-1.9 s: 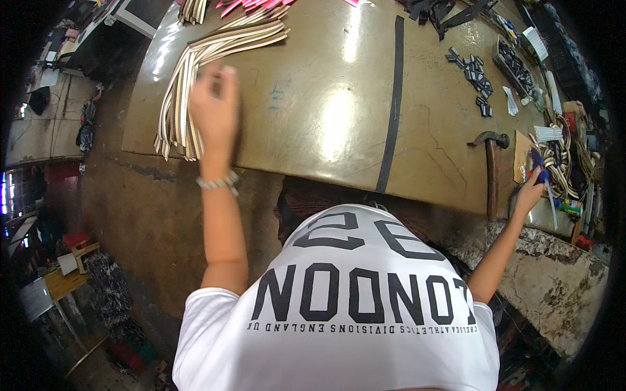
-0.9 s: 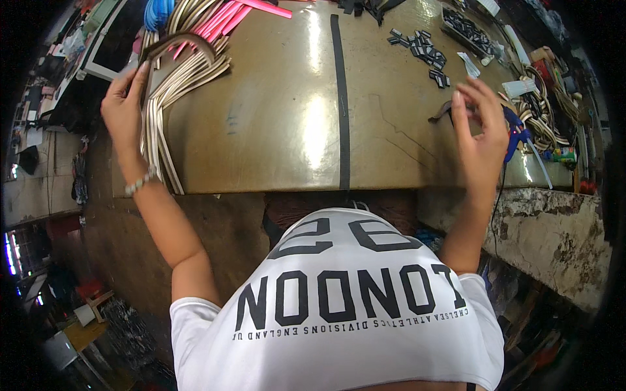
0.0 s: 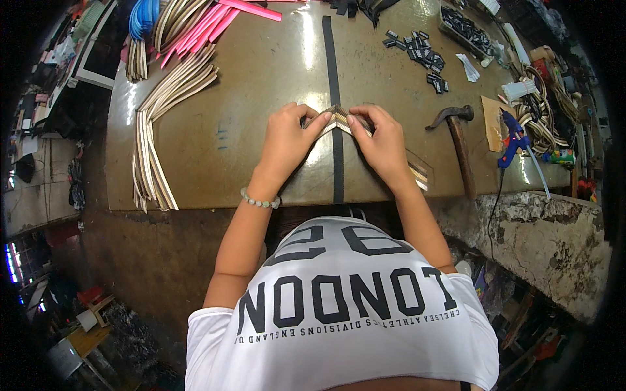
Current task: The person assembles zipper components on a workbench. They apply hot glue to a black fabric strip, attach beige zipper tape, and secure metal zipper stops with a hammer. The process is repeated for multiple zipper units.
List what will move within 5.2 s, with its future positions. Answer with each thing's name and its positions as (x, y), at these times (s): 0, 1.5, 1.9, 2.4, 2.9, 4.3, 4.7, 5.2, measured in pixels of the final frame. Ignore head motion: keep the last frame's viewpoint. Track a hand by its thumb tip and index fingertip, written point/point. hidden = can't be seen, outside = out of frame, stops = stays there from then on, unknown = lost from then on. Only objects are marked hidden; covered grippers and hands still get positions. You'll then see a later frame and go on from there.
blue hot glue gun: (513, 137) (451, 92) (382, 94) (382, 127) (517, 144) stops
left hand: (328, 118)/(315, 119) (316, 141)/(326, 120) (317, 140)/(327, 119) (318, 139)/(327, 118) (299, 147)/(297, 127) (325, 148)/(321, 153) (318, 143)/(312, 146) (321, 144)/(313, 144)
right hand: (352, 120)/(354, 113) (454, 105)/(462, 86) (378, 105)/(394, 83) (378, 137)/(394, 112) (515, 140)/(519, 151) (358, 142)/(360, 123) (361, 156)/(362, 146) (358, 160)/(359, 148)

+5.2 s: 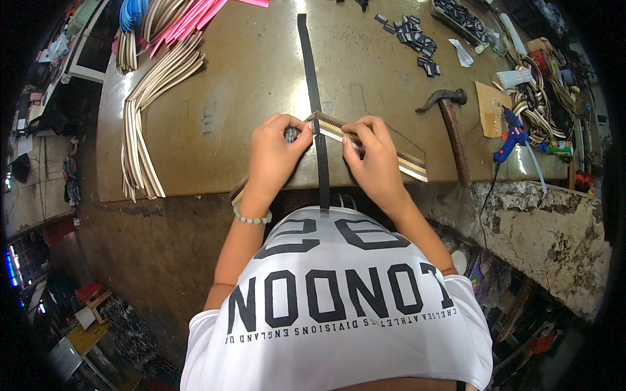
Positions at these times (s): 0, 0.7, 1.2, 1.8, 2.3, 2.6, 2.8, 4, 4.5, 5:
claw hammer with wooden handle: (451, 127) (451, 127) (451, 127) (451, 127) (448, 119) (433, 111) (339, 115) (461, 114) stops
black fabric strip: (315, 107) (315, 102) (317, 98) (311, 89) (323, 75) (323, 75) (323, 75) (329, 65) (331, 95) (319, 130)
beige striped V-shaped strap: (322, 123) (316, 127) (321, 129) (323, 123) (323, 123) (323, 123) (323, 123) (315, 97) (333, 131) (318, 112)
left hand: (308, 128)/(300, 128) (311, 131)/(308, 121) (315, 133)/(309, 123) (317, 129)/(316, 110) (301, 136)/(302, 124) (302, 135)/(303, 124) (303, 136)/(302, 125) (329, 131)/(334, 121) (320, 121)/(314, 121) (309, 114)/(307, 107)
right hand: (346, 144)/(347, 131) (334, 127)/(327, 119) (322, 113)/(324, 109) (339, 115)/(331, 101) (434, 120)/(445, 107) (413, 122)/(421, 130) (348, 134)/(362, 138) (320, 96)/(326, 104) (322, 83)/(313, 81) (325, 116)/(316, 98)

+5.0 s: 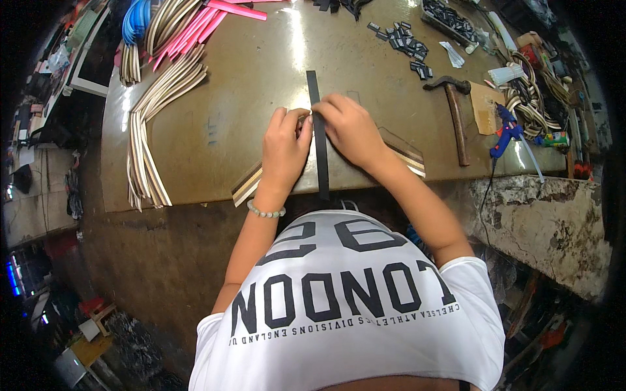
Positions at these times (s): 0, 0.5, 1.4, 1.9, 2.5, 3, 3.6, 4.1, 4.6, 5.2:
blue hot glue gun: (508, 130) (508, 130) (423, 92) (359, 102) (368, 161) (502, 128) stops
black fabric strip: (320, 137) (323, 132) (318, 103) stops
small black and white label: hidden hidden (298, 144) (296, 145) (294, 144) (314, 151) (331, 133) (327, 125) (334, 148) (324, 136)
left hand: (310, 122)/(307, 115) (312, 125)/(319, 113) (306, 138)/(304, 128) (306, 138)/(304, 129) (305, 137)/(300, 120) (332, 153)/(307, 97) (319, 140)/(317, 126) (319, 137)/(322, 129) (327, 150)/(326, 145) (318, 137)/(310, 138)
right hand: (324, 123)/(315, 106) (336, 157)/(325, 143) (427, 100)/(436, 89) (356, 113)/(372, 91) (379, 161)/(387, 139) (442, 130)/(449, 135) (343, 134)/(348, 129) (337, 147)/(334, 129) (342, 151)/(335, 140) (331, 137)/(335, 139)

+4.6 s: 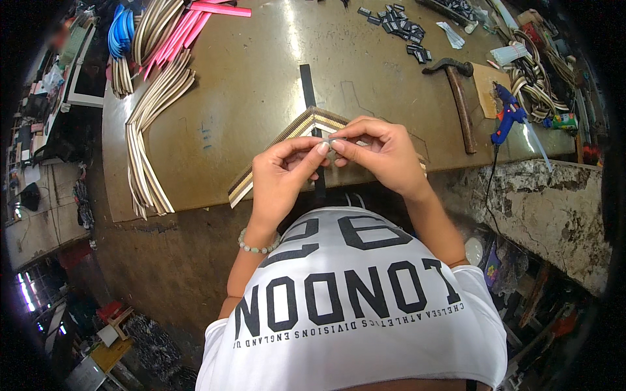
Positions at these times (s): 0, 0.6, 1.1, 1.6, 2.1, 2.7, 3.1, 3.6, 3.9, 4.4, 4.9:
claw hammer with wooden handle: (459, 98) (459, 98) (459, 98) (459, 98) (459, 98) (459, 98) (459, 98) (356, 105) (329, 115) (467, 89) (464, 101)
black fabric strip: (309, 95) (309, 95) (309, 95) (309, 95) (318, 133) (325, 108) (297, 93) (297, 93) (297, 93) (309, 87) (320, 93)
small black and white label: (329, 145) (320, 131) (317, 119) (316, 119) (319, 117) (317, 122) (317, 122) (317, 122) (317, 122) (319, 127) (322, 131)
left hand: (322, 147)/(322, 140) (313, 133)/(306, 134) (310, 114)/(294, 113) (306, 141)/(301, 128) (308, 128)/(299, 121) (318, 125)/(308, 120) (307, 128)/(305, 112) (272, 122)/(271, 105) (264, 122)/(265, 106) (315, 121)/(298, 114) (292, 141)/(280, 131)
right hand: (338, 146)/(330, 136) (327, 132)/(332, 133) (323, 122)/(335, 126) (320, 120)/(334, 124) (322, 123)/(332, 123) (314, 92)/(311, 87) (368, 60)/(370, 42) (371, 121)/(386, 128) (339, 141)/(357, 138) (464, 98)/(471, 105) (463, 112)/(471, 117)

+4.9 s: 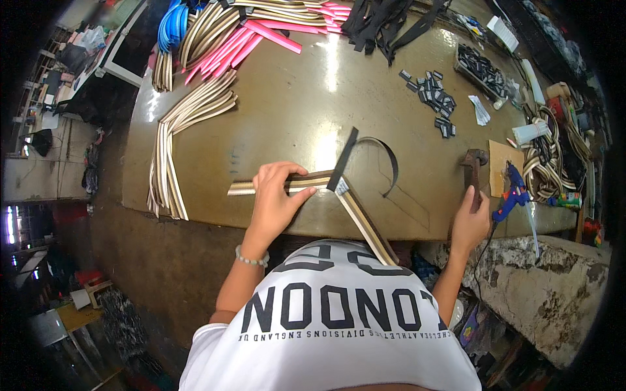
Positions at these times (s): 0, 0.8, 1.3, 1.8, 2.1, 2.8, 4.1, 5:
blue hot glue gun: (515, 192) (515, 192) (515, 192) (515, 192) (515, 192) (515, 189) (379, 135) (509, 182)
claw hammer with wooden handle: (474, 179) (465, 173) (460, 181) stops
beige striped V-shaped strap: (335, 181) (247, 3) (247, 3) hidden hidden hidden hidden hidden
black fabric strip: hidden hidden (327, 38) (342, 140) (339, 135) (337, 145) stops
left hand: (312, 187)/(304, 175) (324, 20)/(313, 24) (310, 59)/(303, 59) (315, 231)/(330, 220) (320, 238)/(334, 227) (332, 215)/(336, 178) (337, 220)/(338, 178) (165, 125)/(157, 125)
right hand: (472, 188)/(478, 192) (463, 189)/(473, 190) (461, 181)/(475, 180) (340, 115)/(336, 117) (337, 73)/(345, 69) (500, 201)/(505, 214) (381, 148)/(395, 126) (495, 190)/(494, 204)

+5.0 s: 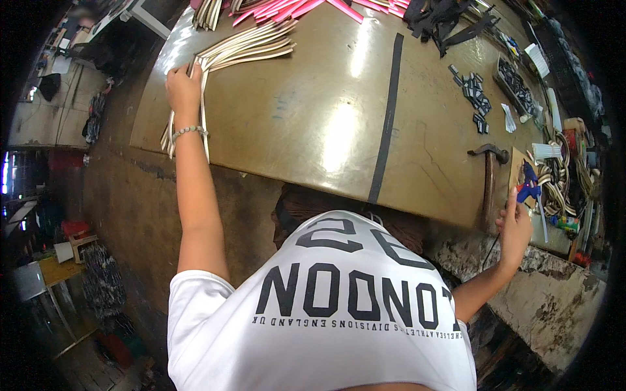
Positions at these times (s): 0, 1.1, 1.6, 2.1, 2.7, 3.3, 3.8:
blue hot glue gun: (528, 184) (528, 184) (528, 184) (528, 184) (473, 130) (430, 126) (490, 146)
beige striped V-shaped strap: (196, 64) (390, 123) stops
left hand: (196, 66)/(186, 66) (378, 123)/(367, 120) (371, 124)/(368, 113) (376, 130)/(377, 122) (377, 125)/(376, 118) (377, 126)/(376, 119) (376, 123)/(375, 109)
right hand: (516, 190)/(509, 205) (395, 129)/(401, 120) (392, 132)/(391, 122) (487, 187)/(493, 204) (468, 136)/(474, 134) (422, 133)/(437, 127) (487, 154)/(486, 154)

